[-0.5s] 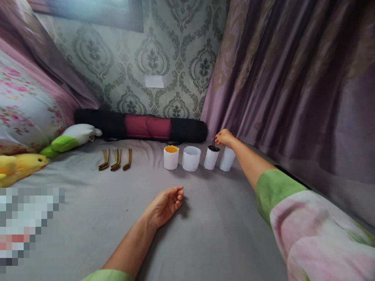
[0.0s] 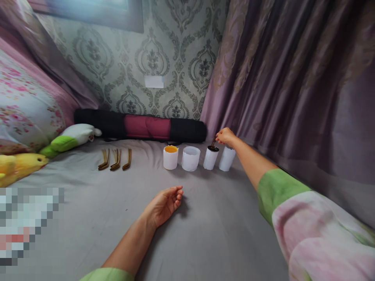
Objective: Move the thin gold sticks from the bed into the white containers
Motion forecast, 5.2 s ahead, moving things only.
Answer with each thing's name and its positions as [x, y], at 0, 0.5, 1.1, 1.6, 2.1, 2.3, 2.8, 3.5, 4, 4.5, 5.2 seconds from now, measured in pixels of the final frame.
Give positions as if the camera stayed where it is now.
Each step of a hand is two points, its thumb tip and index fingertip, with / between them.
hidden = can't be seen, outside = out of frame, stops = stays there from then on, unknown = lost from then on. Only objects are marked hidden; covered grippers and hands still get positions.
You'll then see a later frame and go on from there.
left hand: [179, 189]/[181, 187] [179, 189]/[181, 187] [179, 189]/[181, 187] [177, 189]/[180, 187] [177, 188]/[179, 187] [177, 188]/[179, 187] [176, 185]/[178, 185] [176, 184]/[178, 184] [177, 181]/[178, 182] [168, 171]/[166, 172] [152, 165]/[148, 165]
right hand: [216, 135]/[215, 138] [217, 131]/[216, 134] [216, 133]/[217, 139] [210, 151]/[209, 157] [194, 168]/[193, 175] [190, 171]/[189, 179] [190, 175]/[189, 183] [193, 174]/[191, 183] stops

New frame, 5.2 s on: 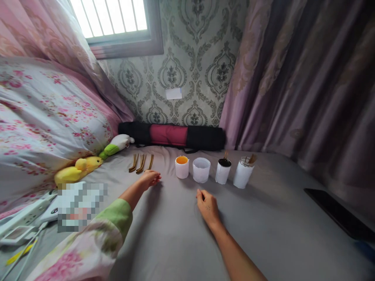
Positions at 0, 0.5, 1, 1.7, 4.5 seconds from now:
left hand: [163, 174]/[160, 174] [156, 166]/[155, 169] [147, 168]/[147, 168] [148, 165]/[146, 165] [147, 169]/[149, 169]

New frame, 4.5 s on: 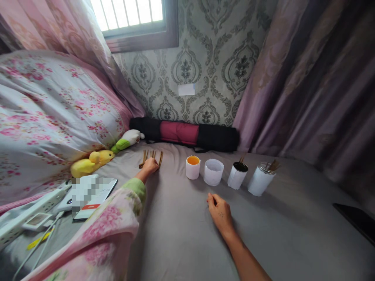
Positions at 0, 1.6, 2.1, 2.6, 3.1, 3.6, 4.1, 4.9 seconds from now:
thin gold stick: hidden [154, 157] [158, 158] [162, 160] [167, 164] [174, 168] [178, 173] [185, 170]
left hand: [157, 167]/[158, 166] [162, 160]/[162, 160] unknown

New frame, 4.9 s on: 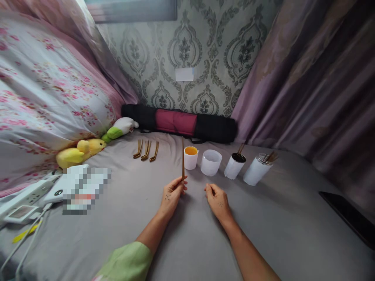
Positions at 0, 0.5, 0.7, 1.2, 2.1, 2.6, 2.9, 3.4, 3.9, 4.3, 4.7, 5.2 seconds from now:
thin gold stick: [183, 160] [192, 160] [195, 161] [204, 173] [213, 181] [213, 182] [213, 182] [213, 184] [214, 183] [215, 183] [218, 184] [221, 187]
left hand: [185, 182]/[187, 177] [185, 185]/[190, 177] [187, 186]/[192, 180] [189, 191]/[196, 184] [190, 195]/[199, 189] [191, 193]/[197, 186] [190, 192]/[195, 187] [192, 190]/[194, 188] [196, 192]/[199, 194] [200, 200]/[203, 199] [204, 206]/[206, 203] [208, 211]/[210, 207]
right hand: [208, 185]/[205, 191] [209, 185]/[205, 188] [209, 184]/[205, 186] [207, 187]/[203, 184] [209, 185]/[204, 183] [209, 185]/[205, 184] [209, 185]/[206, 183] [211, 184]/[208, 183] [213, 184]/[209, 184] [214, 184]/[210, 187] [217, 185]/[213, 189] [220, 189]/[216, 193]

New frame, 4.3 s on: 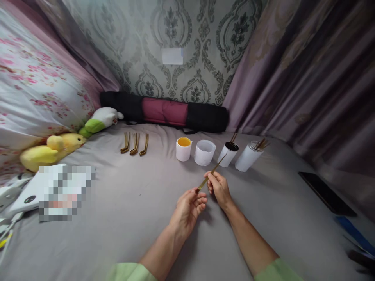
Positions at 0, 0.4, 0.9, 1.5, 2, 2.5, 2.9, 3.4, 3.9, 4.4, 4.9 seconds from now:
thin gold stick: [210, 173] [213, 174] [217, 177] [215, 179] [215, 181] [216, 179] [216, 180] [217, 180] [217, 179] [229, 169] [242, 157]
left hand: [197, 191]/[199, 189] [201, 197]/[202, 193] [205, 201]/[207, 196] [205, 201]/[206, 196] [205, 200]/[206, 196] [205, 201]/[206, 195] [205, 200]/[205, 195] [205, 201]/[205, 195] [203, 199]/[204, 196] [200, 198]/[202, 195] [199, 197]/[201, 194]
right hand: [210, 174]/[206, 177] [212, 175]/[209, 179] [216, 179]/[211, 183] [220, 172]/[214, 175] [228, 164]/[220, 166] [231, 158]/[225, 160] [234, 156]/[227, 160] [234, 157]/[228, 161] [236, 156]/[231, 161] [253, 147]/[246, 152] [269, 134]/[263, 139]

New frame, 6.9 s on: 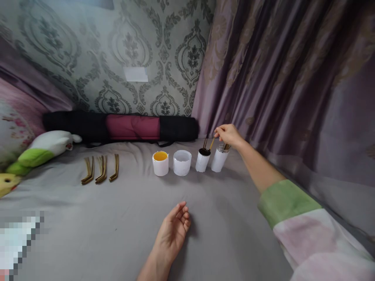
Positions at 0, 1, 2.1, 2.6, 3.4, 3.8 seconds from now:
right hand: [217, 129]/[214, 132] [211, 138]/[208, 141] [208, 140]/[208, 143] stops

